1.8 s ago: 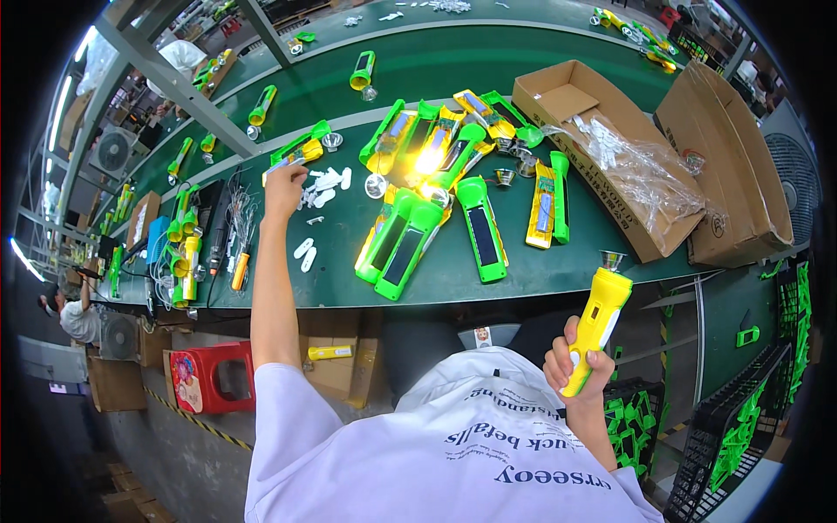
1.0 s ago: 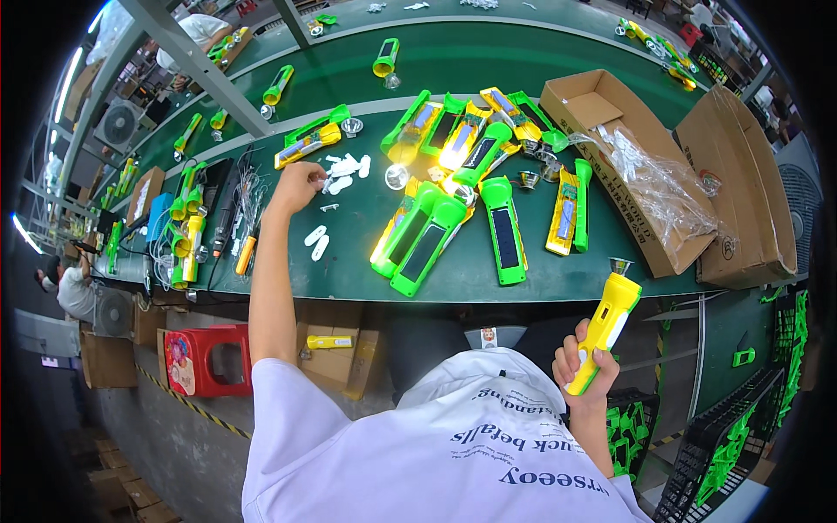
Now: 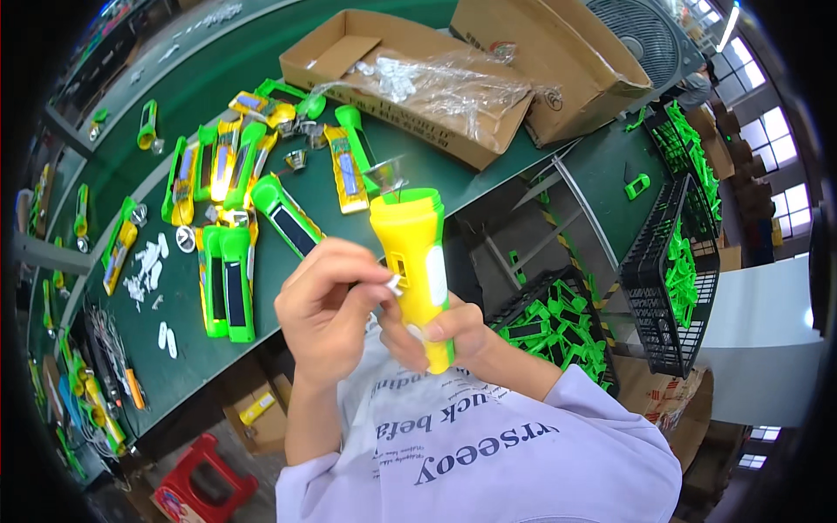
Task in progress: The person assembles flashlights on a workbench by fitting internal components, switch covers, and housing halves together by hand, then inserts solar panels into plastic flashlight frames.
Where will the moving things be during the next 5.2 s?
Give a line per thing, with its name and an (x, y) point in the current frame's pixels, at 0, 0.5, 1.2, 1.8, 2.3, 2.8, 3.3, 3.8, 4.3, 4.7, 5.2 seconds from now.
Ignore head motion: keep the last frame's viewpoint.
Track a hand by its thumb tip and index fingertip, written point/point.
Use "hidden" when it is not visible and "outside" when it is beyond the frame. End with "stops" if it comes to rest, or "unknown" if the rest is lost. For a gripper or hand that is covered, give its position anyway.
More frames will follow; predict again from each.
green and yellow flashlight: (418, 277) (440, 293) (436, 297) (447, 283) (444, 290) (455, 297) (464, 294) (466, 284) (446, 320) (455, 380) (398, 305)
small white switch button: (394, 282) (425, 295) (415, 284) hidden hidden hidden hidden hidden hidden hidden hidden
left hand: (383, 284)/(378, 276) (410, 296)/(411, 285) (411, 284)/(386, 274) (430, 259)/(443, 246) (412, 264)/(427, 255) (434, 274)/(444, 253) (440, 268)/(452, 256) (447, 262)/(456, 247) (429, 320)/(442, 288) (452, 360)/(455, 319) (383, 368)/(364, 293)
right hand: (431, 336)/(394, 313) (469, 347)/(418, 335) (435, 351)/(412, 331) (444, 321)/(427, 317) (425, 325)/(409, 322) (434, 332)/(414, 319) (443, 331)/(425, 326) (454, 330)/(432, 322) (433, 373)/(416, 335) (425, 389)/(410, 354) (431, 301)/(418, 277)

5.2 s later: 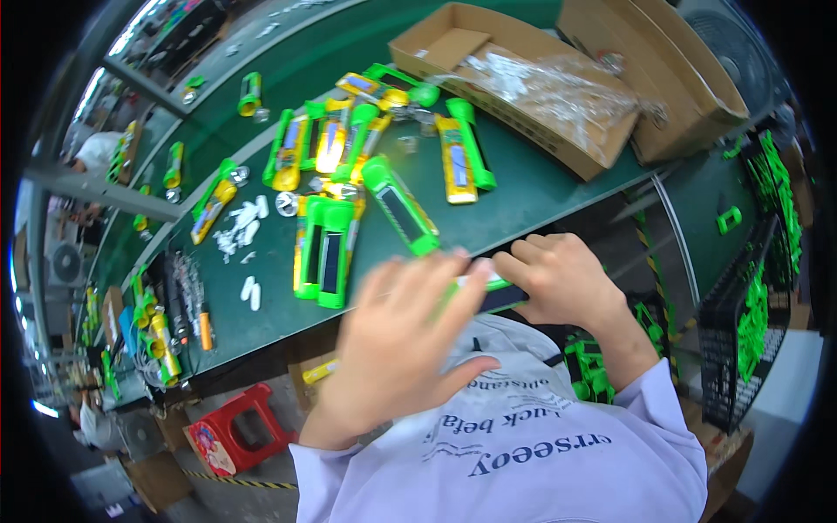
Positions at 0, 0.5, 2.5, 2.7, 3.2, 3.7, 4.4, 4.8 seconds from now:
green and yellow flashlight: (487, 293) (285, 78) (308, 55) stops
left hand: (462, 350)/(461, 274) (292, 101)/(284, 113) (529, 319)/(534, 313) (529, 316)/(533, 310) (530, 312)/(532, 302) (518, 318)/(539, 297) (482, 346)/(489, 330) (322, 264)/(284, 243)
right hand: (518, 295)/(510, 269) (504, 214)/(510, 204) (549, 200)/(557, 211) (551, 201)/(561, 212) (551, 197)/(559, 207) (546, 191)/(550, 196) (540, 175)/(546, 185) (543, 181)/(548, 190)

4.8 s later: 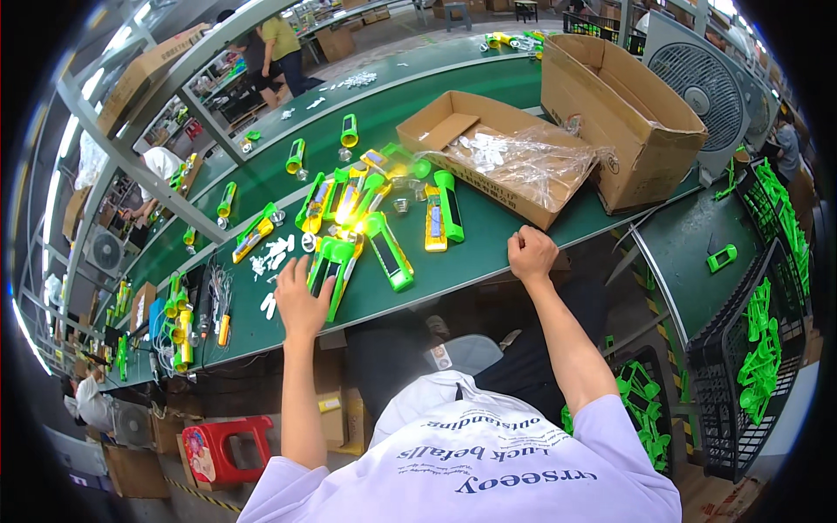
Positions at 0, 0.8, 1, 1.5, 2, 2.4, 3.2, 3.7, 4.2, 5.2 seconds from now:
green and yellow flashlight: (387, 251) (387, 251) (384, 245) (390, 266) (392, 277) (409, 275) (409, 270) (411, 270) (415, 273) (414, 284)
left hand: (331, 283)/(306, 260) (371, 265)/(351, 267) (404, 255)/(378, 259) (402, 277)/(393, 272) (404, 298)/(396, 283) (410, 281)/(411, 277) (411, 278)/(407, 271) (413, 277)/(408, 271) (414, 276)/(415, 270) (407, 284)/(404, 273)
right hand: (518, 236)/(522, 243) (465, 252)/(472, 256) (404, 255)/(410, 253) (413, 248)/(407, 253) (429, 218)/(422, 217) (421, 257)/(406, 264) (412, 266)/(413, 266) (413, 267)/(417, 267) (418, 269)/(412, 270) (418, 283)/(412, 289)

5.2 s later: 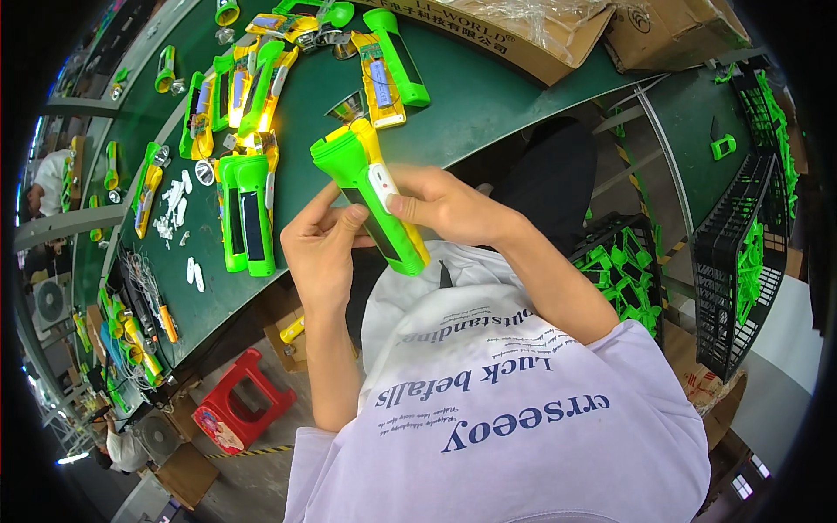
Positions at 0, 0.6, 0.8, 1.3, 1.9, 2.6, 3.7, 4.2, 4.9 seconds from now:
green and yellow flashlight: (373, 199) (379, 206) (379, 199) (412, 183) (414, 180) (413, 191) (414, 212) (414, 209) (389, 218)
white oblong side cover: hidden hidden hidden hidden hidden hidden (334, 218) (391, 206) hidden
left hand: (361, 202)/(349, 179) (365, 204)/(369, 192) (367, 204)/(365, 190) (412, 194)/(393, 187) (184, 211)/(179, 208) (217, 227)/(217, 219) (329, 229)/(305, 190) (390, 218)/(378, 188) (404, 211)/(374, 179)
right hand: (380, 199)/(369, 203) (386, 213)/(373, 209) (385, 220)/(370, 200) (389, 212)/(402, 162) (389, 222)/(391, 170) (395, 227)/(394, 177) (400, 268)/(385, 213) (401, 257)/(382, 198) (382, 259)/(404, 213)

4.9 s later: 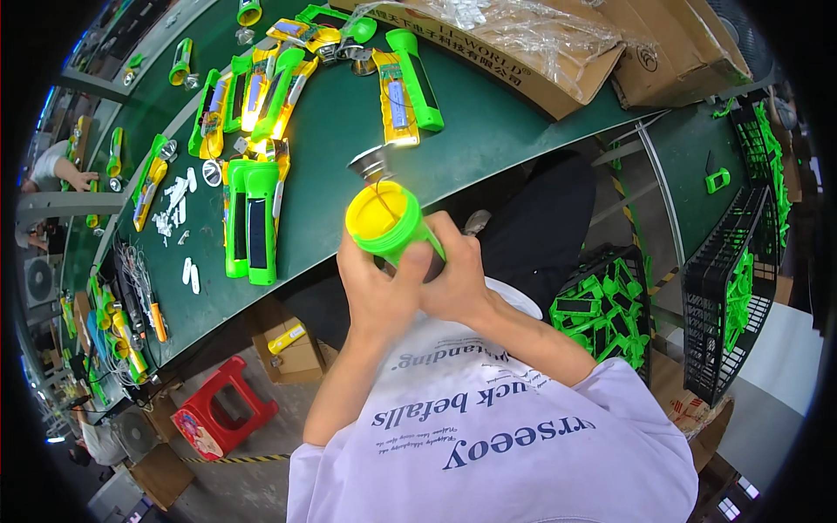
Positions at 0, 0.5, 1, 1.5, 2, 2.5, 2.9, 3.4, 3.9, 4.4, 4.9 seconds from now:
green and yellow flashlight: (399, 235) (392, 230) (416, 267) (495, 232) (485, 237) (472, 239) (470, 249) (471, 256) (470, 265) (477, 256) (468, 262)
small white switch button: hidden hidden hidden hidden (172, 216) (179, 187) (442, 250) (457, 249) (457, 241) (456, 233) (444, 245)
left hand: (416, 229)/(388, 196) (413, 196)/(394, 188) (379, 184)/(380, 203) (162, 240)/(162, 234) (172, 219)/(171, 213) (177, 196)/(175, 196) (437, 256)/(434, 237) (461, 256)/(431, 216) (455, 245)/(466, 221) (448, 216)/(474, 214) (445, 236)/(467, 217)
right hand: (387, 275)/(412, 232) (390, 282)/(403, 237) (414, 305)/(406, 286) (492, 278)/(473, 256) (498, 263)/(460, 259) (487, 269)/(453, 277) (504, 280)/(462, 297) (497, 293)/(458, 304) (485, 287)/(456, 311) (478, 274)/(454, 294) (468, 282)/(446, 305)

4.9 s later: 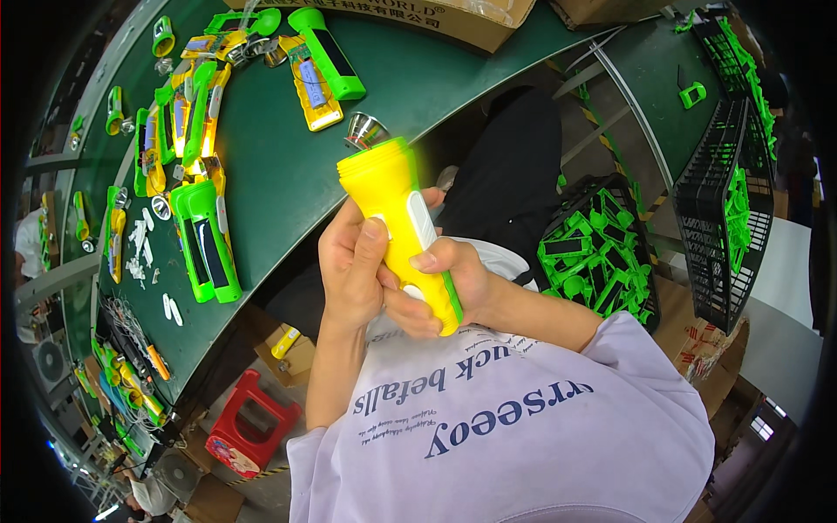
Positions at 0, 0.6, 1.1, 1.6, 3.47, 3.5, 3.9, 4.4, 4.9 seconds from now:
green and yellow flashlight: (402, 235) (329, 273) (116, 86) (132, 74) (151, 37) stops
green and yellow flashlight: (201, 110) (201, 110) (201, 110) (201, 110) (329, 171) (332, 171) (324, 160) (336, 150) (339, 140)
left hand: (370, 212)/(402, 183) (343, 318)/(329, 239) (125, 87)/(126, 101) (143, 68)/(126, 89) (248, 208)/(284, 141) (248, 203)/(285, 139) (268, 160)/(315, 113) (277, 152)/(283, 85) (376, 208)/(313, 137)
right hand: (414, 256)/(397, 286) (383, 297)/(376, 247) (401, 127)/(404, 124) (408, 142)/(407, 131) (359, 130)/(305, 164) (348, 136)/(299, 168) (325, 131)/(283, 152) (348, 130)/(321, 124) (357, 143)/(342, 104)

